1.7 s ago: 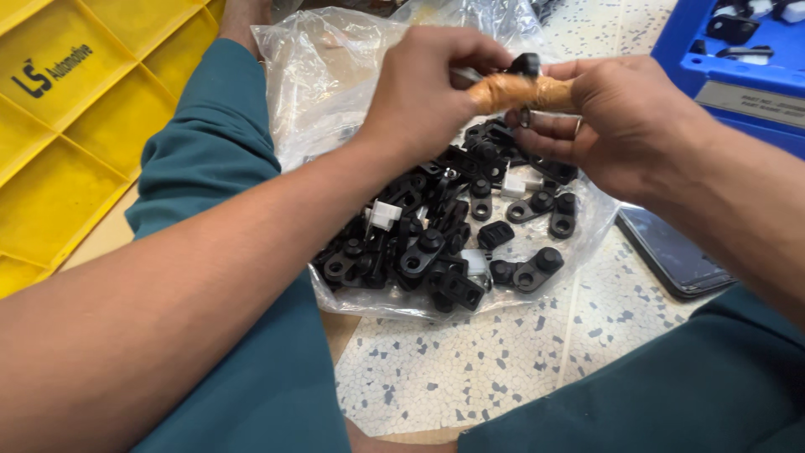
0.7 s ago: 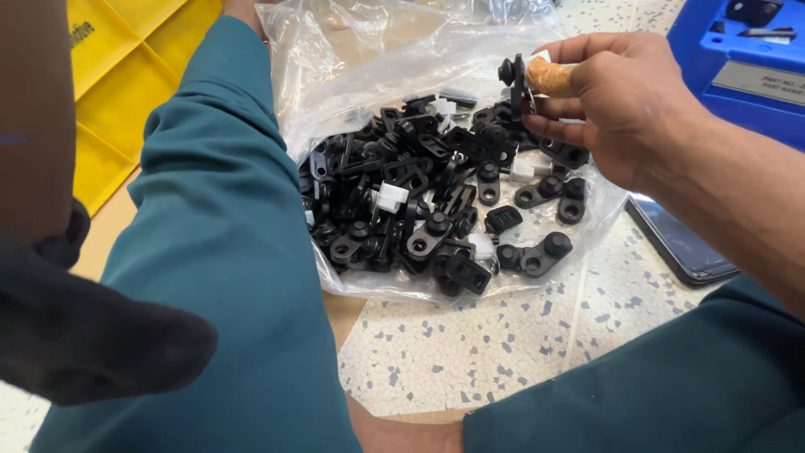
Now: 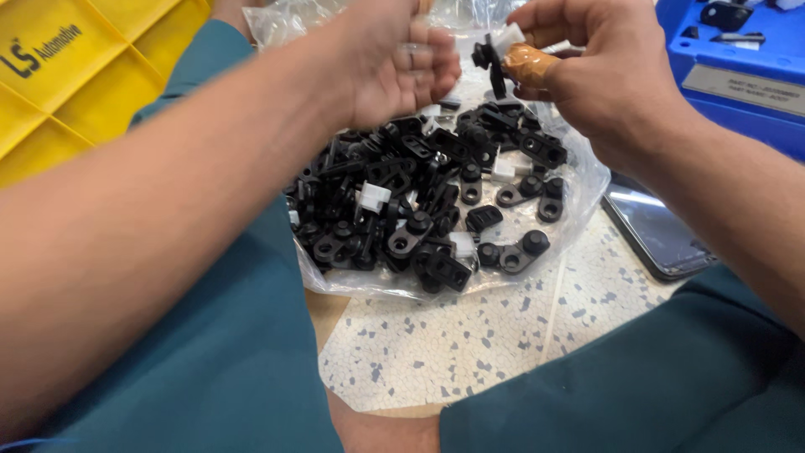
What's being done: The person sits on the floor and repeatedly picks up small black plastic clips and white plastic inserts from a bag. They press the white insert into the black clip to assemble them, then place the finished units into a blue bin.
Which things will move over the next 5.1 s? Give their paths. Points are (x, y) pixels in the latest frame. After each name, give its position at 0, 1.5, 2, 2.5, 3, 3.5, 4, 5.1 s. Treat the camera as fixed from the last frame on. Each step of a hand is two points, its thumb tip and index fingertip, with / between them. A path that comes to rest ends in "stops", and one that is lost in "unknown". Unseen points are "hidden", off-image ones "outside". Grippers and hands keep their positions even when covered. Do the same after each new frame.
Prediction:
black plastic clip: (491, 65) (526, 75) (539, 107) (515, 151) (489, 74) (515, 92) (516, 98) hidden
white plastic insert: (508, 40) (539, 49) (547, 86) (527, 135) (508, 63) (481, 64) (498, 54) hidden
left hand: outside/(455, 41) (511, 41)/(524, 43) (524, 61)/(549, 67) (521, 101)/(534, 111) (490, 41)/(498, 78) (498, 78)/(516, 63) (503, 80)/(531, 73) (486, 100)/(477, 97)
right hand: (509, 61)/(511, 34) (543, 43)/(529, 28) (550, 31)/(530, 39) (527, 77)/(508, 85) (529, 66)/(510, 73) (524, 46)/(515, 69) (525, 53)/(512, 63) outside

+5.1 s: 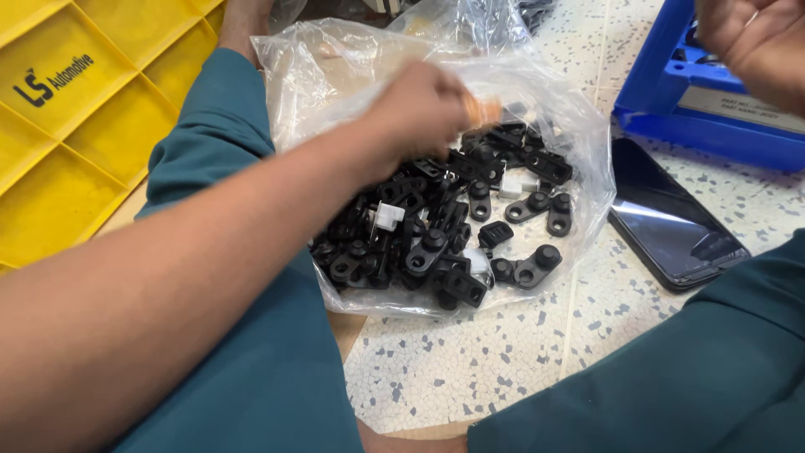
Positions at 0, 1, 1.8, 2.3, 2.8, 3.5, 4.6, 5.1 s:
black plastic clip: hidden (477, 114) (499, 60) (518, 80) (512, 97) (522, 116) (523, 136) (518, 105)
white plastic insert: (512, 184) (528, 86) (530, 68) (540, 64) (524, 54) (522, 88) (527, 113) (489, 81)
left hand: (490, 122)/(480, 119) (459, 111)/(466, 115) (491, 86)/(505, 72) (490, 97)/(504, 96) (498, 91)/(513, 66) (512, 99)/(523, 98) (519, 88)/(528, 102) (508, 104)/(511, 102)
right hand: outside (521, 109)/(506, 77) (531, 81)/(514, 62) (546, 85)/(527, 71) (549, 86)/(524, 55) (545, 65)/(532, 71) (539, 67)/(515, 86) (540, 79)/(525, 93)

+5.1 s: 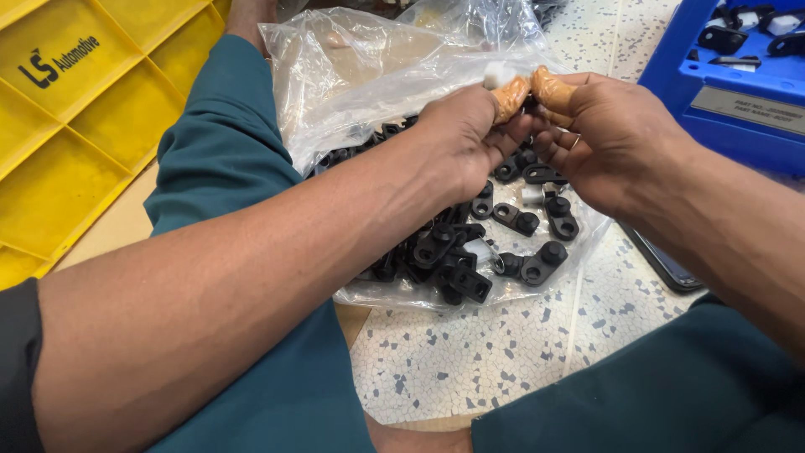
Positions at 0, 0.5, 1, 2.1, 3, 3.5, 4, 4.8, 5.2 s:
black plastic clip: (527, 101) (554, 94) (557, 110) hidden hidden hidden hidden hidden hidden
white plastic insert: (499, 76) (525, 62) (534, 73) hidden hidden hidden hidden hidden hidden
black plastic clip: hidden hidden hidden (476, 159) (460, 110) (484, 106) (501, 47) (519, 102) (509, 98)
white plastic insert: (532, 195) (532, 195) (532, 195) (525, 177) (517, 132) (511, 95) (533, 62) (535, 68) (525, 55)
left hand: (517, 100)/(520, 98) (525, 94)/(544, 92) (534, 105)/(559, 96) (482, 145)/(477, 148) (447, 100)/(464, 101) (470, 104)/(480, 104) (496, 83)/(513, 65) (504, 89)/(514, 90) (493, 85)/(507, 48)
right hand: (551, 75)/(535, 89) (564, 58)/(551, 70) (553, 56)/(537, 54) (538, 194)/(521, 169) (514, 193)/(520, 178) (521, 114)/(518, 88) (538, 83)/(523, 63) (550, 85)/(541, 68) (543, 95)/(530, 80)

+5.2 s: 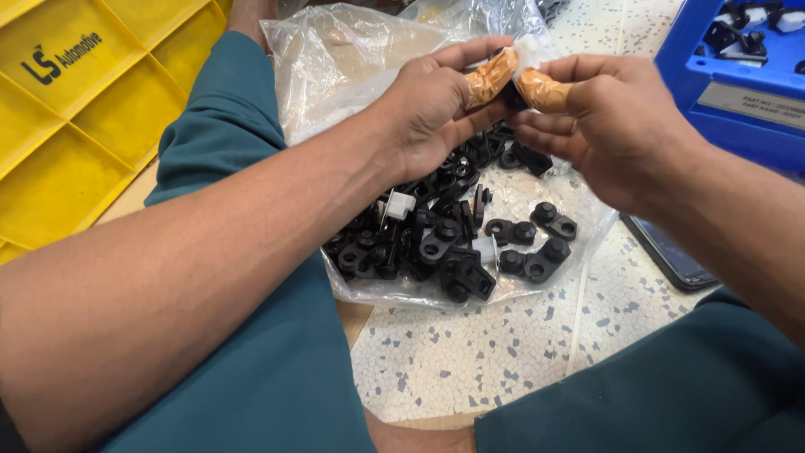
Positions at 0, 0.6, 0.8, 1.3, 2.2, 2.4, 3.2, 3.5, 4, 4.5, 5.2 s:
black plastic clip: (513, 96) (536, 108) (534, 109) (548, 108) (514, 61) (507, 67) (555, 100) (568, 99) (579, 82) hidden hidden
white plastic insert: (531, 52) (534, 83) (530, 87) (559, 87) (532, 61) (527, 56) (533, 58) (544, 60) (557, 40) hidden hidden
clear plastic bag of parts: (453, 194) (453, 194) (453, 194) (453, 194) (453, 194) (453, 194) (453, 194) (453, 194) (453, 194) (453, 194) (424, 161)
left hand: (497, 82)/(512, 45) (522, 83)/(535, 86) (523, 73)/(535, 81) (533, 70)/(548, 77) (525, 83)/(527, 60) (525, 96)/(526, 69) (532, 78)/(561, 78) (542, 82)/(567, 86) (542, 73)/(547, 75) (431, 54)/(442, 59) (354, 26)/(360, 37)
right hand: (548, 92)/(535, 76) (562, 56)/(549, 56) (550, 64)/(537, 56) (561, 37)/(546, 46) (571, 70)/(550, 70) (567, 64)/(544, 71) (559, 58)/(547, 56) (565, 56)/(550, 44) (638, 22)/(602, 37) (580, 137)/(636, 102) (489, 3)/(501, 9)

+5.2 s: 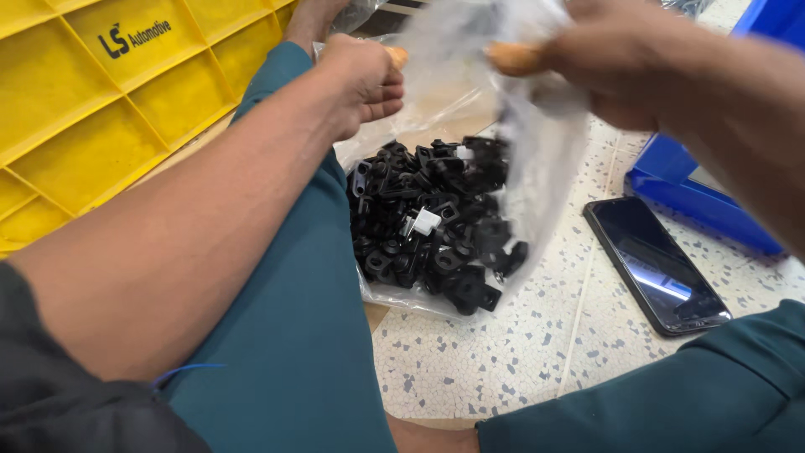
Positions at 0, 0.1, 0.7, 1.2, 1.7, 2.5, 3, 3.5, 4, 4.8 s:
clear plastic bag of parts: (455, 189) (451, 184) (487, 206) (471, 203) (484, 222) stops
black plastic clip: hidden hidden (466, 356) (482, 407) (515, 280) (450, 141) (481, 165) (492, 122) (525, 131) (512, 144)
white plastic insert: hidden hidden hidden hidden hidden (510, 168) (524, 154) (525, 138) (528, 127) (531, 111)
left hand: (398, 60)/(401, 69) (386, 58)/(389, 63) (483, 146)/(492, 132) (472, 400)/(482, 384) (481, 274)/(505, 267) (458, 128)/(467, 133) (479, 152)/(482, 164) (490, 146)/(500, 130) (505, 137)/(526, 119) (500, 134)/(518, 112)
right hand: (523, 66)/(531, 72) (490, 42)/(494, 49) (636, 156)/(681, 115) (563, 202)/(559, 156) (519, 224)/(519, 219) (522, 163)/(505, 157) (516, 171)/(511, 133) (522, 157)/(523, 130) (549, 156)/(524, 151) (545, 151)/(534, 131)

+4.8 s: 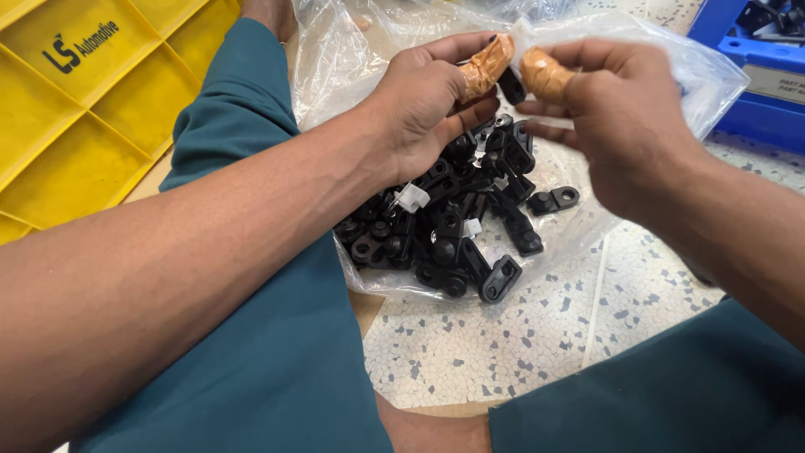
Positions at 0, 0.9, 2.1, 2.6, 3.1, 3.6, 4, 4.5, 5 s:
black plastic clip: (509, 83) (536, 104) (529, 94) (545, 81) (551, 102) hidden hidden hidden hidden
white plastic insert: (522, 38) (545, 78) (497, 63) (514, 49) (525, 63) hidden hidden hidden hidden
black plastic clip: hidden hidden hidden hidden hidden hidden hidden (467, 106) (483, 92)
white plastic insert: (472, 228) (472, 228) (472, 228) (472, 228) (472, 228) (472, 228) (468, 222) (512, 97) (518, 84)
left hand: (489, 74)/(509, 43) (518, 67)/(539, 70) (508, 94)/(493, 70) (510, 75)/(537, 77) (520, 97)/(538, 92) (424, 106)/(450, 85) (434, 207)/(441, 200) (454, 120)/(458, 90) (462, 100)/(481, 55)
right hand: (543, 83)/(529, 61) (562, 54)/(534, 50) (551, 57)/(530, 78) (556, 44)/(542, 54) (544, 44)/(524, 49) outside (481, 239)/(476, 220) (553, 92)/(537, 67) (521, 102)/(504, 71)

